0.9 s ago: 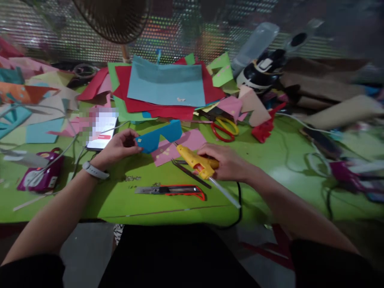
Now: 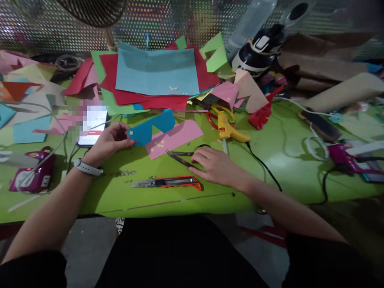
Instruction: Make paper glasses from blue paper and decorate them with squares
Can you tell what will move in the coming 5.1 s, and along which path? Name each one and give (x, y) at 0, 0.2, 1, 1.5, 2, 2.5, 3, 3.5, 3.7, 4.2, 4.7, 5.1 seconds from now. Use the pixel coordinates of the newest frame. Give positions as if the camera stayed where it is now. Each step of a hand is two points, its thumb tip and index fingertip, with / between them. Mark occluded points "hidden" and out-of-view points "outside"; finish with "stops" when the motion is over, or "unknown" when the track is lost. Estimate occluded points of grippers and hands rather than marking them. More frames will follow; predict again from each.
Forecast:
metal tweezers: (185, 162) (187, 158) (190, 153) (187, 133) (182, 134) (180, 137) (179, 138) (179, 141) (179, 141) (184, 137) (164, 137) (165, 140)
small yellow paper square: hidden hidden hidden hidden hidden hidden hidden hidden hidden (160, 138) (131, 142) (132, 143)
right hand: (190, 168)/(193, 166) (193, 163)/(193, 164) (176, 157)/(179, 160) (169, 138)/(169, 138) (166, 139)/(166, 136) (166, 143)/(164, 139) (165, 143)/(164, 139) (165, 146)/(164, 144) (165, 145)/(164, 143) (164, 140)/(164, 139) (146, 141)/(145, 139) (147, 146)/(145, 143)

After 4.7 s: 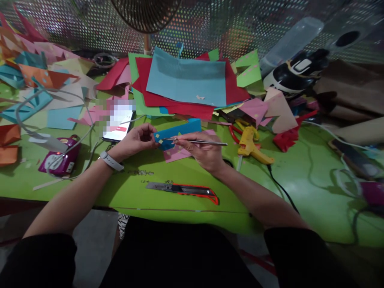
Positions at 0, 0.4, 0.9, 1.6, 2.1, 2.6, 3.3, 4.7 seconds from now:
metal tweezers: (196, 142) (196, 145) (192, 147) (191, 148) (195, 145) (193, 143) (230, 140) (220, 186)
small yellow paper square: (161, 142) (161, 142) (160, 144) (160, 143) hidden hidden hidden (158, 133)
left hand: (161, 146)/(155, 136) (160, 147)/(155, 137) (160, 148)/(156, 137) (160, 149)/(155, 137) (161, 148)/(156, 137) (161, 148)/(156, 138) (163, 147)/(155, 138) (161, 142)/(152, 128)
right hand: (176, 142)/(175, 140) (176, 148)/(173, 145) (175, 151)/(170, 148) (174, 152)/(169, 149) (175, 150)/(172, 144) (174, 146)/(171, 144) (200, 142)/(198, 136) (249, 155)/(246, 142)

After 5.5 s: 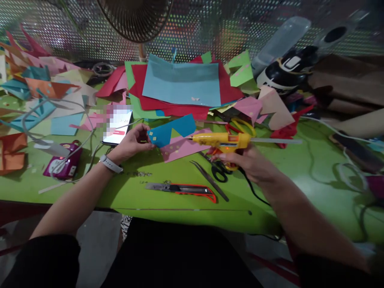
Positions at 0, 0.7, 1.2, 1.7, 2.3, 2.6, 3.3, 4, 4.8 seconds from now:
yellow hot glue gun: (225, 141) (188, 148) (188, 148) (187, 148) (186, 149) (187, 149) (195, 151) (242, 139) (242, 141)
metal tweezers: (210, 180) (210, 180) (210, 180) (210, 180) (210, 180) (210, 180) (210, 180) (210, 180) (208, 171)
right hand: (215, 155)/(212, 150) (177, 158)/(174, 151) (176, 158)/(175, 151) (176, 158)/(174, 153) (176, 159)/(176, 155) (176, 158)/(176, 154) (183, 157)/(189, 156) (246, 147)/(248, 138) (216, 179)/(216, 179)

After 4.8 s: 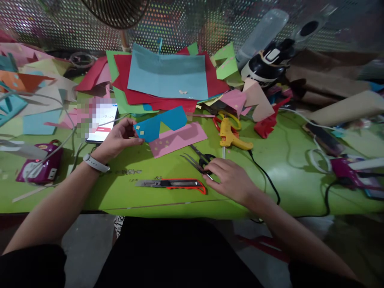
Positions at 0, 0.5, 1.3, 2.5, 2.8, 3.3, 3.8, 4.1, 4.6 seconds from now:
metal tweezers: (197, 166) (194, 164) (201, 159) (199, 137) (195, 139) (196, 133) (196, 132) (195, 134) (192, 142)
right hand: (205, 173)/(205, 172) (207, 171)/(207, 172) (198, 167)/(209, 167) (187, 139)/(182, 142) (185, 144)/(179, 139) (187, 132)/(182, 136) (187, 130)/(182, 135) (187, 135)/(182, 137) (184, 147)/(179, 144)

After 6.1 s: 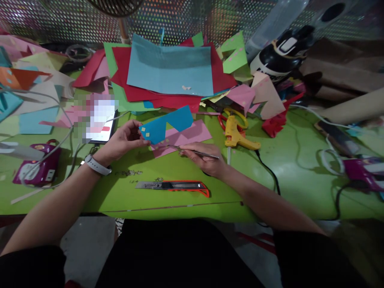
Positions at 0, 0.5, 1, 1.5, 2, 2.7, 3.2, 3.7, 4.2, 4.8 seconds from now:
metal tweezers: (194, 152) (194, 153) (193, 153) (194, 151) (194, 151) (197, 147) (194, 149) (202, 152) (185, 153) (185, 154)
small yellow paper square: hidden hidden hidden hidden hidden hidden (165, 143) (165, 143) (149, 142) (150, 142)
right hand: (184, 153)/(178, 151) (185, 155)/(178, 151) (184, 154)/(177, 150) (185, 153)/(179, 148) (184, 153)/(178, 150) (188, 151)/(181, 146) (185, 152)/(178, 147) (190, 154)/(182, 147) (176, 154)/(166, 148) (174, 154)/(166, 148)

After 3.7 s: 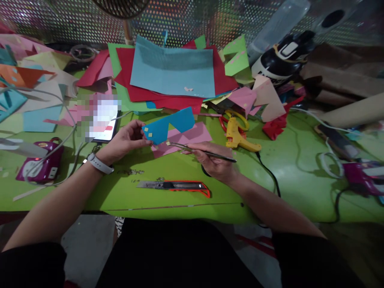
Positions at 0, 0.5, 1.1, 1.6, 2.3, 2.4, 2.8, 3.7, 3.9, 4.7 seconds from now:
blue paper glasses: (168, 124) (167, 125) (167, 123) (167, 123) (167, 122) (167, 122) (168, 122) (167, 119) (170, 121) (176, 133)
metal tweezers: (204, 152) (188, 153) (188, 154) (188, 155) (187, 155) (187, 155) (187, 156) (197, 145) (185, 141) (185, 147)
small yellow paper square: (150, 135) (149, 137) (150, 137) (150, 137) (150, 137) (150, 137) (150, 137) (146, 135) (147, 137) (150, 144)
small yellow paper square: (168, 143) (152, 142) (153, 142) (153, 141) (154, 141) (154, 141) (154, 141) (152, 139) (153, 142) hidden
left hand: (151, 144)/(146, 131) (150, 145)/(146, 132) (151, 146)/(145, 132) (151, 146)/(146, 133) (151, 146)/(146, 133) (152, 146)/(146, 133) (152, 146)/(146, 133) (147, 144)/(141, 129) (147, 148)/(141, 132) (159, 151)/(155, 133)
right hand: (193, 154)/(184, 147) (179, 154)/(169, 147) (177, 154)/(169, 147) (175, 156)/(168, 149) (175, 158)/(169, 149) (175, 157)/(169, 149) (174, 159)/(166, 151) (187, 146)/(178, 153) (172, 144)/(170, 149) (167, 147)/(174, 159)

